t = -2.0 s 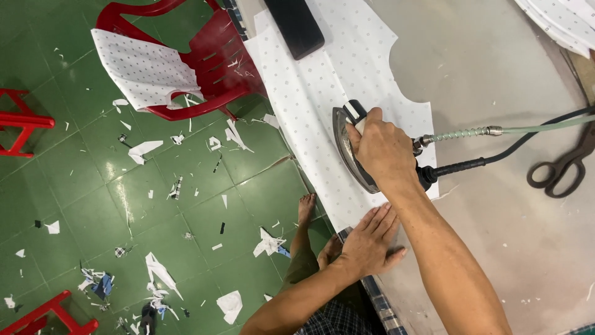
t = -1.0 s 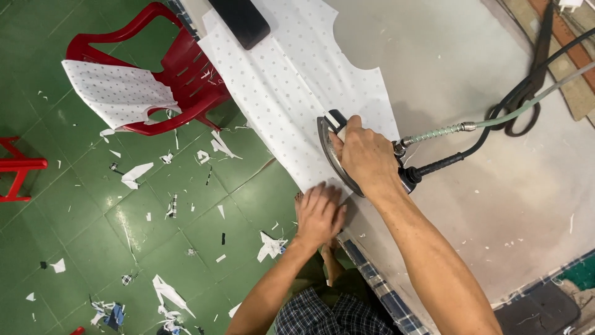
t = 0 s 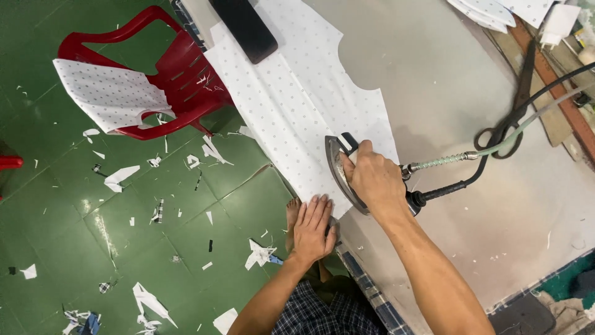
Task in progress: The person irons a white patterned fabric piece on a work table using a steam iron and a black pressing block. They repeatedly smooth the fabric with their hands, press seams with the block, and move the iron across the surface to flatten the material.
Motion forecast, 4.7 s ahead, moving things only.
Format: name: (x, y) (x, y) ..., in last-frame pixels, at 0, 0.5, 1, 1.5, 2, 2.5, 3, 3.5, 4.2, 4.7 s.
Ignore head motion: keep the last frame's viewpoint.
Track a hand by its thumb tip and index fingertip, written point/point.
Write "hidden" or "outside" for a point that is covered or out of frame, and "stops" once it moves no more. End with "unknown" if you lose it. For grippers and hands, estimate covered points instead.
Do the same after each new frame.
steam iron: (358, 175) (355, 172) (375, 200) (381, 205) (368, 192) (364, 168) (316, 68) (324, 107) (368, 156) (370, 162)
black pressing block: (244, 25) (244, 25) (244, 25) (244, 25) (244, 25) (242, 20) (250, 19) (291, 68) (324, 103) (332, 112)
left hand: (335, 226)/(333, 202) (334, 226)/(332, 203) (336, 228)/(334, 206) (335, 227)/(334, 205) (293, 220)/(298, 194) (236, 41)/(257, 16) (243, 30)/(267, 10) (278, 78)/(304, 75) (313, 117)/(339, 113) (319, 124)/(346, 121)
right hand: (344, 158)/(362, 163) (341, 150)/(360, 154) (361, 177)/(377, 182) (364, 186)/(380, 191) (356, 184)/(381, 189) (345, 165)/(367, 169) (297, 50)/(312, 61) (335, 80)/(335, 105) (382, 146)/(380, 170) (388, 147)/(386, 173)

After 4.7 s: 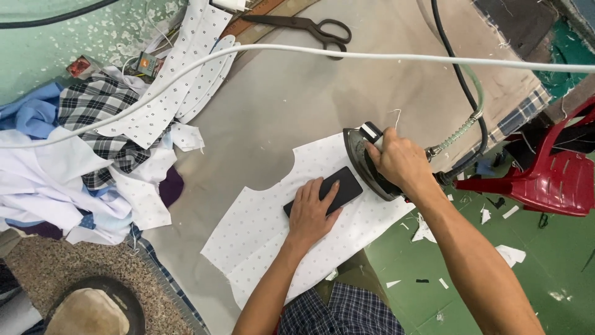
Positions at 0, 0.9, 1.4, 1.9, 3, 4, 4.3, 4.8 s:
steam iron: (379, 162) (384, 133) (397, 92) (400, 97) (297, 259) (207, 264) (263, 228) (336, 167)
black pressing block: (324, 195) (344, 187) (372, 167) (311, 214) outside (235, 306) (222, 283) (269, 222)
left hand: (340, 209)/(338, 185) (364, 195)/(361, 172) (393, 173)/(384, 149) (330, 219)/(321, 195) (250, 322)/(223, 329) (251, 299)/(221, 294) (239, 286)/(213, 264) (282, 235)/(271, 199)
right hand: (366, 147)/(388, 146) (371, 120)/(394, 116) (395, 75)/(400, 51) (394, 96)/(402, 60) (279, 282)/(279, 253) (192, 284)/(195, 260) (246, 244)/(252, 226) (320, 182)/(325, 167)

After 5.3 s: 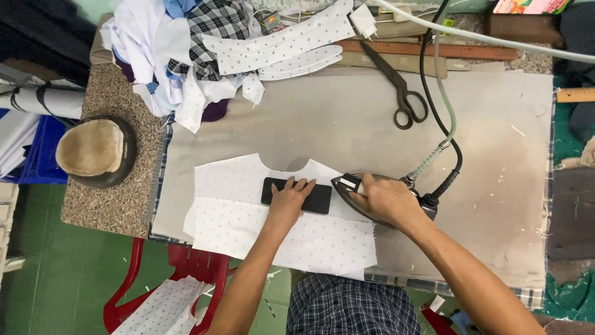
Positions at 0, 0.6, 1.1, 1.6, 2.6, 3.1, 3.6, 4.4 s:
steam iron: (374, 197) (408, 187) (410, 189) (298, 185) (231, 171) (347, 193) (443, 188) (450, 183)
black pressing block: (297, 195) (342, 199) (239, 182) (190, 182) (154, 205) (265, 186) (332, 143) (339, 125)
left hand: (299, 214)/(315, 182) (343, 217)/(354, 185) (248, 194)/(241, 165) (197, 187)/(184, 166) (162, 204)/(138, 196) (270, 202)/(275, 177) (334, 158)/(343, 140) (232, 249)/(224, 226)
right hand: (352, 196)/(369, 192) (398, 172)/(419, 160) (402, 181)/(416, 174) (269, 188)/(273, 168) (190, 173)/(206, 157) (324, 183)/(344, 181) (441, 162)/(467, 167) (305, 227)/(321, 203)

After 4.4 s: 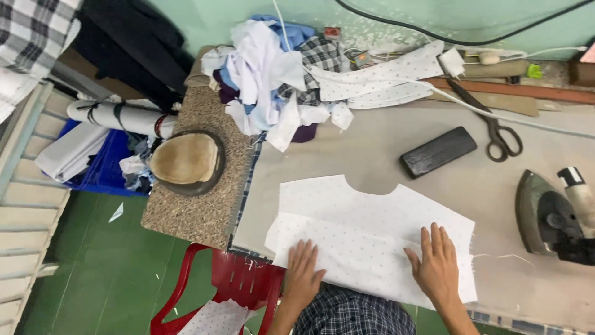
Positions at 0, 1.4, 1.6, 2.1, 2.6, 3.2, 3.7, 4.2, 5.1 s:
left hand: (325, 268)/(316, 245) (304, 216)/(301, 203) (283, 216)/(282, 199) (324, 262)/(319, 239) (324, 223)/(318, 205) (339, 244)/(340, 223) (307, 267)/(304, 248) (305, 212)/(303, 210) (328, 210)/(325, 192)
right hand: (406, 251)/(425, 228) (401, 267)/(416, 248) (407, 268)/(422, 249) (400, 278)/(414, 254) (400, 260)/(410, 242) (380, 260)/(384, 239) (413, 296)/(419, 277) (424, 227)/(424, 228) (422, 224)/(427, 209)

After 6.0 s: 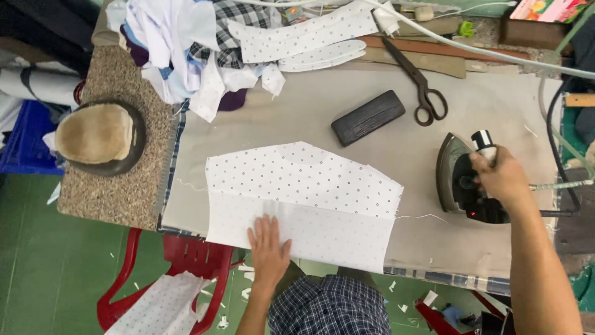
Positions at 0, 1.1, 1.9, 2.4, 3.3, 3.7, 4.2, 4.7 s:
steam iron: (470, 181) (263, 226) (199, 221) (271, 231) (386, 242) (421, 248) (491, 227) (487, 222)
black pressing block: (368, 117) (368, 117) (368, 117) (368, 117) (368, 117) (368, 117) (369, 117) (317, 177)
left hand: (290, 239)/(273, 216) (202, 226)/(184, 212) (199, 230)/(177, 220) (232, 225)/(211, 205) (236, 221)/(218, 202) (285, 187)/(265, 163) (373, 142)/(366, 118) (324, 193)/(318, 167)
right hand: (474, 154)/(481, 159) (251, 229)/(268, 214) (175, 221)/(198, 206) (246, 228)/(266, 219) (367, 248)/(384, 242) (403, 257)/(419, 247) (501, 218)/(524, 209) (497, 202)/(509, 211)

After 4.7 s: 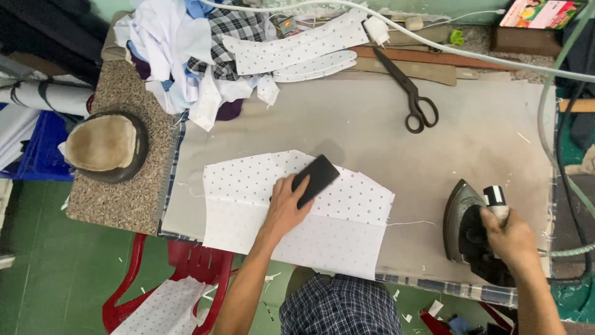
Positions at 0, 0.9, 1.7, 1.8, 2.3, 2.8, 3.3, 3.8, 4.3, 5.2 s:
steam iron: (476, 231) (326, 265) (326, 248) (321, 242) (305, 233) (318, 211) (319, 204) (319, 213) (320, 214) (327, 169)
black pressing block: (307, 184) (248, 147) (250, 128) (250, 128) (250, 128) (250, 128) (252, 130) (256, 197) (277, 240) (319, 215)
left hand: (312, 200)/(307, 175) (246, 164)/(254, 147) (300, 193)/(313, 171) (300, 192)/(313, 171) (298, 184)/(312, 169) (295, 175)/(308, 162) (265, 147)/(265, 120) (255, 216)/(266, 190) (273, 256)/(288, 238) (322, 230)/(334, 215)
right hand: (485, 211)/(498, 219) (316, 273)/(327, 264) (318, 260)/(323, 249) (301, 253)/(317, 245) (286, 240)/(305, 226) (303, 214)/(321, 208) (307, 199)/(326, 196) (304, 201)/(323, 195) (339, 241)/(334, 210) (310, 155)/(328, 153)

